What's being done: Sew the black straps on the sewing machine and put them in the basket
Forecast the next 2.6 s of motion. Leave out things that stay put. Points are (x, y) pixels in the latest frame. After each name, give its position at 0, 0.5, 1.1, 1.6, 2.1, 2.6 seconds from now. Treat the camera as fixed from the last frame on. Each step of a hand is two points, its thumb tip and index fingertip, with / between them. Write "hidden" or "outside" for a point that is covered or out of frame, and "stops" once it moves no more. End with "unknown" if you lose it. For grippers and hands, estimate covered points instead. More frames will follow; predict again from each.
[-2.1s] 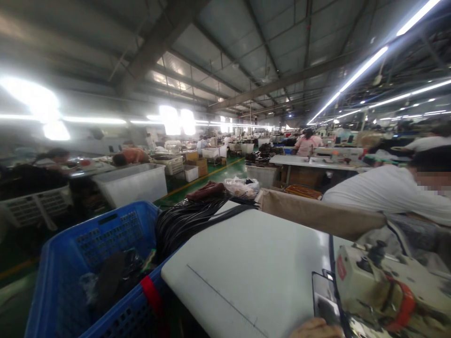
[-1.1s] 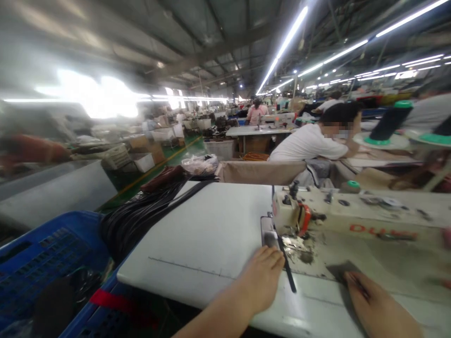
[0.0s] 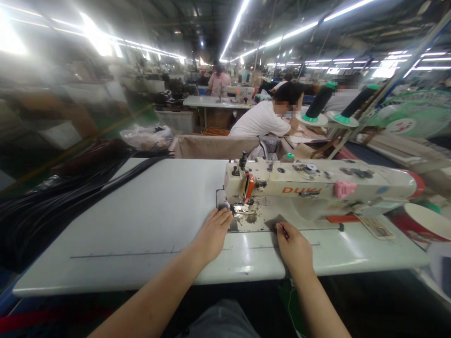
black strap: (230, 206) (229, 205) (227, 201) (217, 174) (210, 177) (205, 184)
left hand: (224, 225)/(233, 216) (221, 221)/(233, 213) (226, 201)/(231, 199) (229, 199)/(233, 196) (225, 208)/(227, 207) (225, 216)/(228, 214)

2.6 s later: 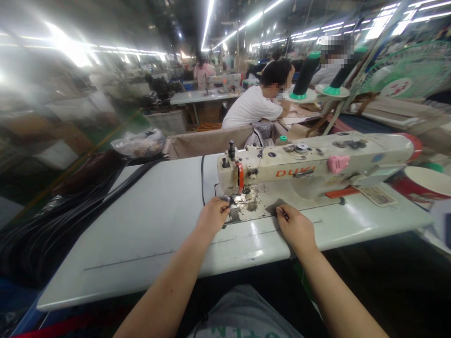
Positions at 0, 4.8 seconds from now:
right hand: (280, 211)/(278, 213) (400, 295)/(399, 306)

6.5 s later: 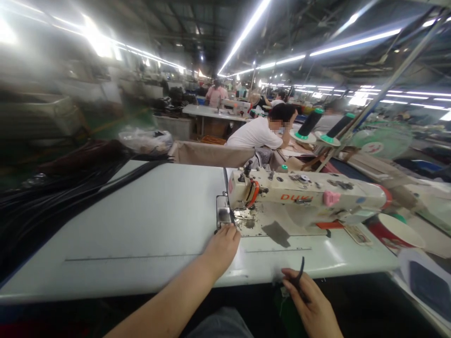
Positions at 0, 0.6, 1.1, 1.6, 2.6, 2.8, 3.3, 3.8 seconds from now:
black strap: (228, 192) (227, 180) (228, 179) (228, 178) (218, 180) (208, 182) (187, 194) (178, 202)
black strap: (301, 270) (264, 263) (241, 253) (236, 239) (237, 233) (236, 231) (234, 224) (233, 218)
small thread snips: hidden hidden hidden hidden (249, 250) (245, 248) (215, 233) (207, 230)
left hand: (231, 237)/(238, 233) (227, 229)/(235, 224) unknown
right hand: (286, 283)/(282, 273) (269, 291)/(264, 273) (248, 267)/(242, 249) (240, 251)/(237, 238) (244, 245)/(242, 236) (237, 244)/(235, 242) (213, 225)/(210, 240) (204, 231)/(208, 239)

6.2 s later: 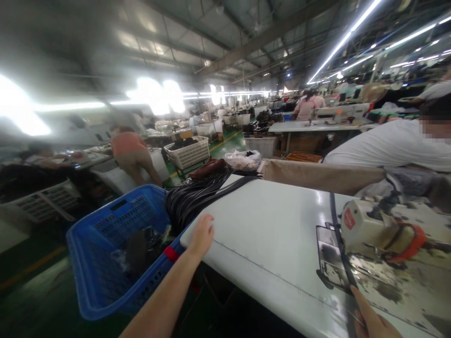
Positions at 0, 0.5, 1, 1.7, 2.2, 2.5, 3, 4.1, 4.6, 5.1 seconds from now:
black strap: hidden (340, 242) (345, 255) (353, 271) (346, 259) (347, 259) (339, 248) (337, 210) (319, 210) (311, 212)
small thread snips: hidden hidden hidden (357, 326) outside outside outside outside stops
left hand: (209, 226)/(214, 220) (340, 291)/(336, 273) (353, 301)/(351, 283) (347, 301)/(352, 285) (343, 288)/(348, 274) (338, 280)/(348, 271) (331, 258)/(340, 257) (338, 249)/(345, 246) (331, 253)/(333, 252) (331, 258)/(334, 259)

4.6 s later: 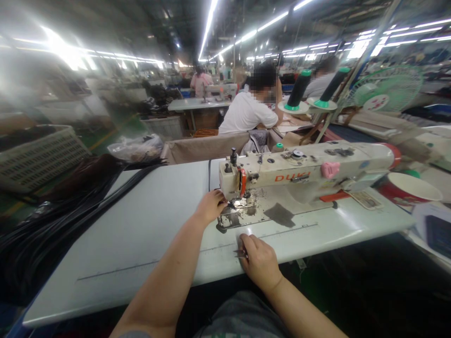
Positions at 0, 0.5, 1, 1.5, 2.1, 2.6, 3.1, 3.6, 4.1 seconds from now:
black strap: (209, 176) (203, 180) (201, 188) (207, 197) (192, 237) (235, 245) (237, 246) (240, 247) (239, 242)
black strap: hidden hidden hidden hidden hidden hidden outside (431, 329) (372, 306)
small thread snips: (242, 252) (241, 253) (241, 253) (252, 250) (338, 269) outside outside (385, 321) (332, 308)
left hand: (225, 203)/(226, 202) (225, 207)/(227, 207) (229, 213)/(230, 211) (239, 224)/(236, 220) (240, 235)/(237, 225) (241, 234)/(238, 228) stops
right hand: (246, 247)/(241, 239) (246, 248)/(240, 239) (247, 248)/(240, 240) (249, 244)/(243, 243) (331, 259)/(318, 267) outside (447, 315)/(448, 321) (369, 301)/(366, 305) (329, 287)/(330, 297)

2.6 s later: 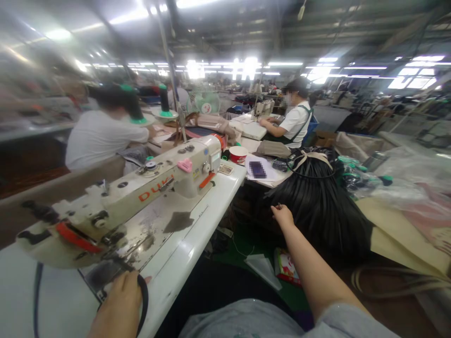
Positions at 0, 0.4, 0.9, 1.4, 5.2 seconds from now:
black strap: (144, 293) (146, 293) (150, 289) (148, 284) (58, 229)
black strap: hidden (279, 201) (268, 213) (252, 225) hidden
small thread snips: (278, 207) (274, 204) (258, 227) (241, 247) hidden
left hand: (144, 275)/(140, 271) (144, 276)/(139, 271) (143, 274)/(141, 272) (144, 275)/(143, 270) (121, 273)/(126, 260)
right hand: (271, 205)/(274, 206) (268, 202)/(269, 204) (251, 224)/(251, 227) (235, 236)/(238, 242) unknown

